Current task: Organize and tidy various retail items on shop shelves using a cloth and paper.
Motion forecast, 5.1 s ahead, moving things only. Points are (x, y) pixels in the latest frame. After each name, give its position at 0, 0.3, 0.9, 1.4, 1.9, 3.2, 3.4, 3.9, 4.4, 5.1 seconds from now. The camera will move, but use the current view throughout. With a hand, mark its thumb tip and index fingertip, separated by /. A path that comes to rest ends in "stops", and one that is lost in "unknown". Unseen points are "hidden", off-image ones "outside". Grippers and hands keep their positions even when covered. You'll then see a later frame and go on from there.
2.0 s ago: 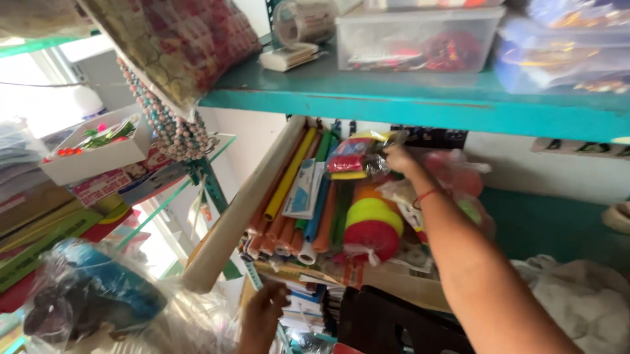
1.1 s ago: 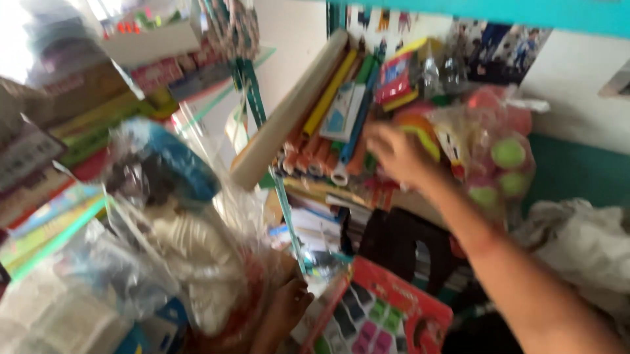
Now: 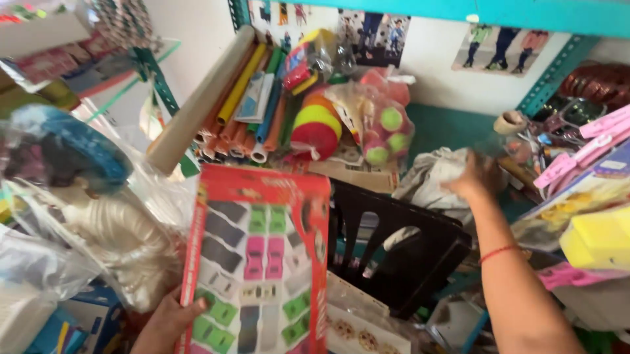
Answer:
red box of toy cars: (258, 285) (318, 239) (353, 249) (366, 242) (378, 250) (380, 175) (371, 199) (381, 198) (377, 204) (386, 196)
off-white cloth: (441, 185) (461, 171) (372, 181) (381, 162) (390, 177) (410, 206) (413, 227) (396, 251) (504, 282) (418, 277)
left hand: (210, 303)/(214, 290) (255, 260)/(271, 257) (299, 232)/(287, 214) (317, 234)/(306, 213) (332, 237)/(323, 215) (328, 179)/(331, 168) (332, 181)/(329, 164) (331, 180)/(329, 165) (331, 177)/(330, 166) (338, 176)/(334, 163)
right hand: (440, 180)/(465, 151) (472, 153)/(498, 139) (300, 199)/(298, 175) (327, 155)/(321, 143) (337, 165)/(348, 147) (333, 253)/(332, 214) (388, 287)/(364, 270) (336, 317)/(322, 304) (486, 305)/(473, 288) (383, 314)/(373, 307)

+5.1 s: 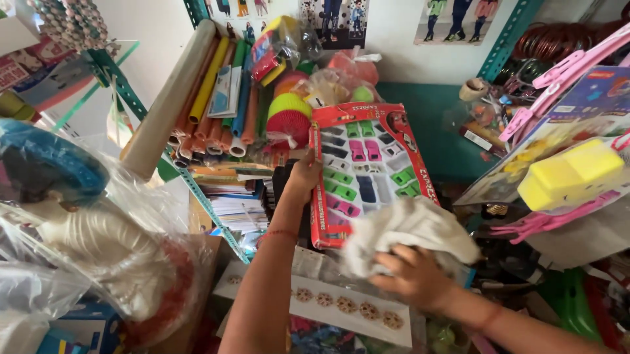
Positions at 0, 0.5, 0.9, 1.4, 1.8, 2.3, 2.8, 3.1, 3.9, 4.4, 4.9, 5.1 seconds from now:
red box of toy cars: (371, 173) (373, 167) (367, 190) (363, 184) (356, 180) (350, 207) (346, 189) (306, 165) (416, 59) (435, 66) (409, 96) (420, 89)
off-white cloth: (408, 236) (475, 272) (449, 205) (425, 171) (425, 154) (350, 127) (366, 142) (375, 205) hidden hidden hidden hidden
left hand: (320, 160)/(315, 149) (324, 162)/(315, 145) (318, 178)/(312, 156) (312, 177)/(301, 156) (310, 181)/(296, 160) (304, 189)/(296, 175) (297, 183)/(293, 178) (252, 173)/(247, 164) (362, 65)/(351, 53) (377, 113)/(379, 84) (372, 116)/(372, 89) (374, 113)/(372, 87)
right hand: (384, 285)/(372, 279) (478, 253)/(466, 244) (446, 177)/(429, 173) (407, 148)/(426, 107) (393, 120)/(412, 80) (280, 152)/(272, 133) (341, 108)/(334, 75) (362, 228)/(356, 189) (466, 69)/(461, 77) (496, 46)/(493, 44) (449, 53)/(450, 52) (434, 48)/(436, 46)

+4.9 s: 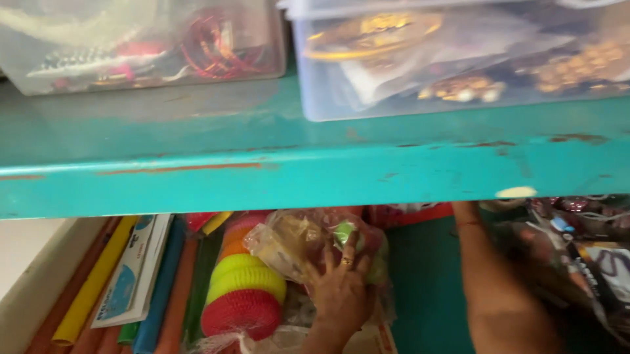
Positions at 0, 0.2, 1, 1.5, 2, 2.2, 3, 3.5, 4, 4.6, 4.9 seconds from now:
red box of toy cars: (413, 211) (428, 208) (393, 190) (388, 174) (398, 177) (387, 186) (416, 188) stops
left hand: (376, 291)/(371, 246) (379, 290)/(370, 244) (384, 299)/(380, 244) (364, 283)/(360, 245) (349, 278)/(354, 249) (361, 285)/(354, 252) (335, 295)/(323, 260) outside outside outside outside
right hand: (458, 158)/(457, 155) (441, 157)/(441, 152) (424, 153)/(420, 147) (417, 166)/(417, 173) (446, 158)/(445, 164) (428, 157)/(431, 158) (409, 254)/(419, 234) outside outside outside outside

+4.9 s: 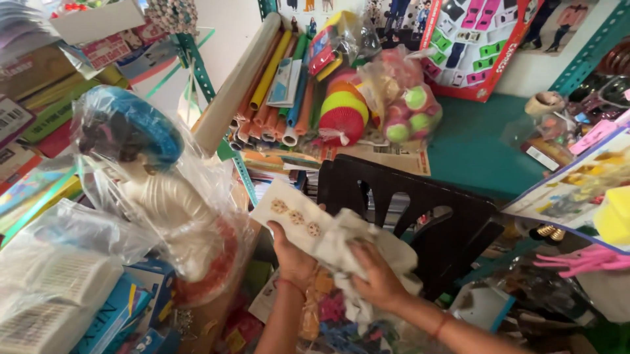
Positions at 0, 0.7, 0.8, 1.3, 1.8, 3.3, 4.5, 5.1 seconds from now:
off-white cloth: (364, 258) (360, 250) (365, 253) (388, 276) (334, 265) (365, 193) (376, 166) (362, 227)
long white card with gold ornaments: (325, 239) (325, 214) (324, 218) (315, 200) (299, 205) (356, 176) (351, 191) (363, 181)
left hand: (270, 222)/(304, 203) (271, 196)/(303, 175) (261, 198)/(298, 176) (249, 146)/(278, 129) (290, 182)/(315, 183) (319, 154)/(354, 148) (320, 214)/(349, 213) (346, 196)/(349, 168)
right hand: (352, 272)/(350, 239) (358, 275)/(353, 246) (370, 287)/(366, 258) (373, 263)/(365, 240) (316, 244)/(324, 212) (351, 158)/(361, 141) (364, 128)/(367, 106) (353, 236)/(362, 211)

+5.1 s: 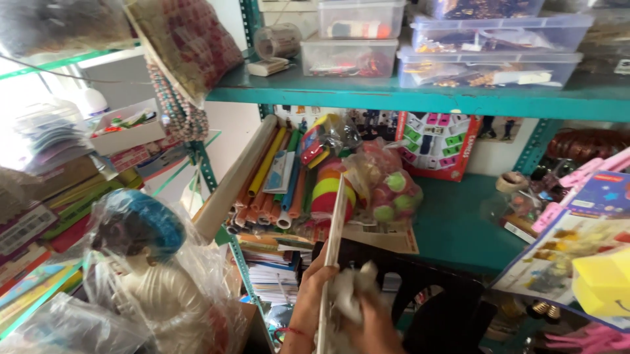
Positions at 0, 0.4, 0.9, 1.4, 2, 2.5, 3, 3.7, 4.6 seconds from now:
off-white cloth: (352, 300) hidden hidden hidden hidden hidden hidden hidden (329, 328)
long white card with gold ornaments: (331, 265) (323, 241) (371, 187) (385, 123) hidden hidden (396, 124) (375, 122) (338, 130)
left hand: (333, 269)/(335, 241) (333, 247)/(312, 223) (357, 196)/(323, 178) (371, 230)/(363, 226) (365, 249)/(355, 251) (370, 245)/(360, 250) (368, 245)/(359, 248) (366, 241)/(359, 243) (337, 258)/(329, 238)
right hand: (343, 311)/(350, 283) (363, 319)/(371, 290) (441, 246)/(437, 237) (447, 148)/(449, 146) (427, 112)/(425, 110) (418, 105)/(418, 105) (419, 113)/(421, 113) (391, 131)/(405, 113) (349, 294)/(348, 280)

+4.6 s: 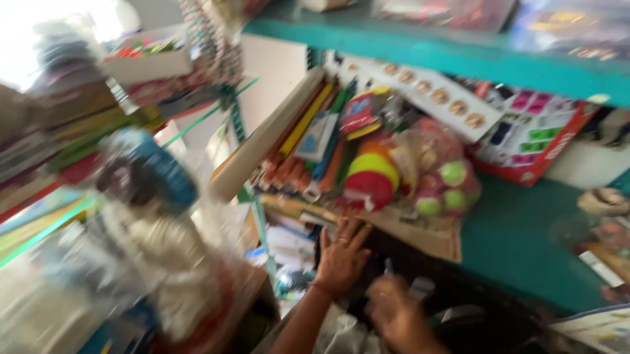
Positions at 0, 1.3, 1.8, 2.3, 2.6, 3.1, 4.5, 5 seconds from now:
off-white cloth: (345, 334) outside outside outside stops
clear bag of colorful plastic toys: hidden outside outside (317, 323) (329, 317) (341, 295) (366, 321) (365, 337)
left hand: (368, 256)/(364, 231) outside outside/(285, 339) (258, 352)/(265, 325) (276, 349)/(296, 325) (289, 277)/(298, 257) (335, 335)/(335, 312) (335, 322)/(338, 334)
right hand: (375, 301)/(377, 285) outside/(610, 329) outside/(581, 345) outside/(374, 351) (376, 301)/(390, 256) (380, 268)/(373, 278) (366, 292)/(364, 295) (341, 326)/(334, 296)

